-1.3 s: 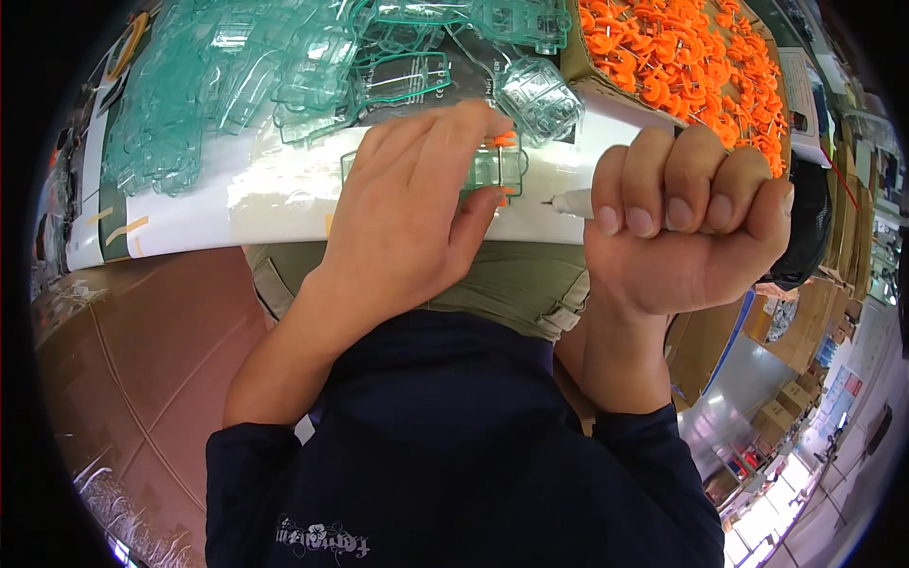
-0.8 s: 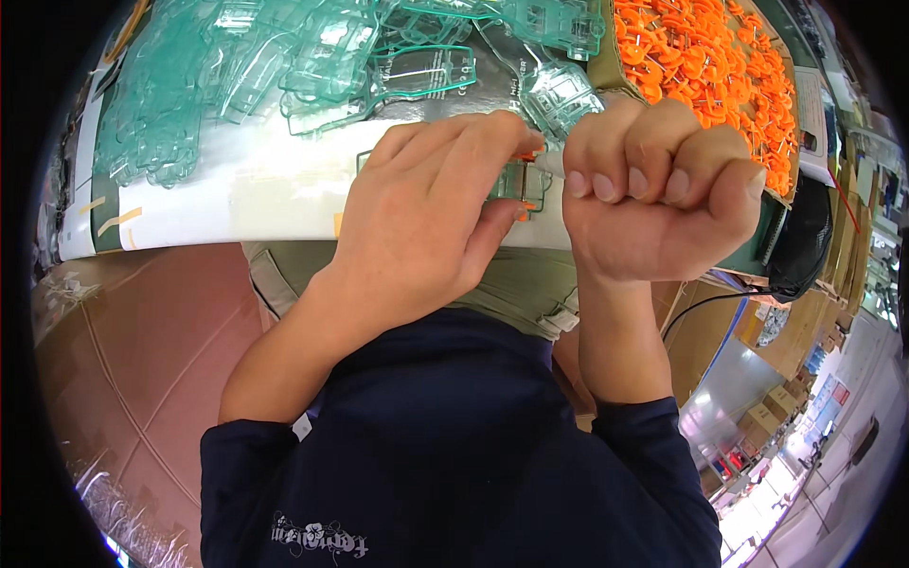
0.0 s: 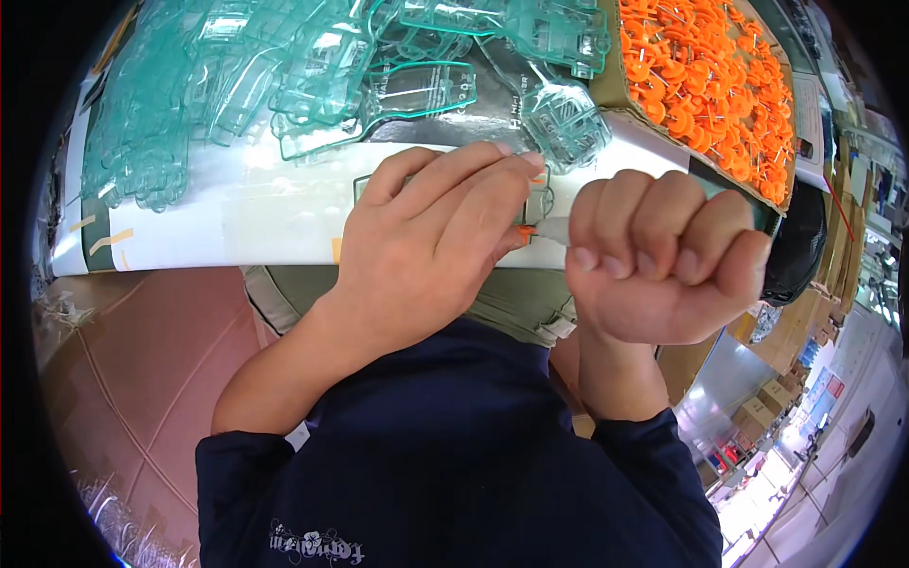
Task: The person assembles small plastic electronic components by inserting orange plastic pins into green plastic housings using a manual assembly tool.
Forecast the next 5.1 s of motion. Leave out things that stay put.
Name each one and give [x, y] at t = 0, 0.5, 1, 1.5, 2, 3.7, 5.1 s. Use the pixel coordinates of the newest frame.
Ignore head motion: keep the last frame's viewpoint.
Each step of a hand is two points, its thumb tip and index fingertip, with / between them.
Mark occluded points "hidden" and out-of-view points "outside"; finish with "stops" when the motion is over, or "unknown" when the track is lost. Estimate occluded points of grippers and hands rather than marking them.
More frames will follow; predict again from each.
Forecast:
white needle-tip applicator: [571, 231] [568, 231] [565, 231] [612, 237] [587, 235] hidden [747, 58]
clear green plastic housing: [454, 202] [450, 191] [450, 192] [477, 203] [494, 205] hidden hidden
metal pin with orange ends: [530, 206] [527, 193] [526, 196] [550, 212] [553, 209] hidden hidden
left hand: [507, 229]/[525, 181] [512, 224]/[525, 180] [519, 227]/[525, 181] [496, 236]/[528, 182] [466, 243]/[502, 154] [525, 19]/outside [491, 260]/[520, 222]
right hand: [752, 223]/[696, 279] [723, 253]/[649, 298] [751, 246]/[685, 289] [756, 210]/[713, 252] [552, 234]/[559, 185] unknown

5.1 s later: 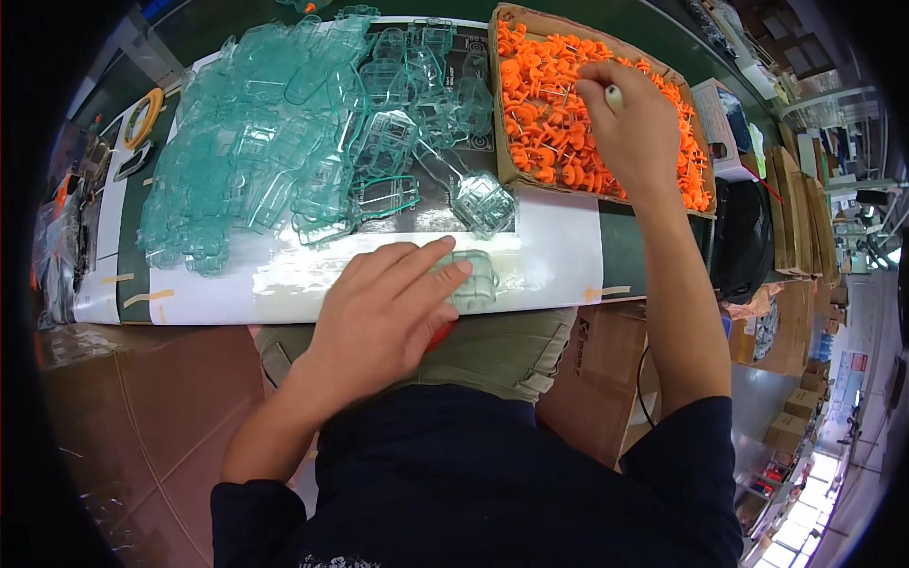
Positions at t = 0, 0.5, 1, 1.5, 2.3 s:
white needle-tip applicator: [614, 98] [559, 238] [549, 278] [543, 281] [535, 285]
clear green plastic housing: [430, 283] [415, 266] stops
metal pin with orange ends: hidden [482, 249] [476, 282] [475, 291] [462, 267]
left hand: [446, 307]/[459, 274] [456, 277]/[456, 224] [467, 316]/[461, 241] [466, 326]/[452, 247] [451, 291]/[462, 235]
right hand: [579, 93]/[582, 82] [497, 230]/[498, 210] [699, 201]/[655, 272] [693, 223]/[642, 300] [675, 223]/[634, 289]

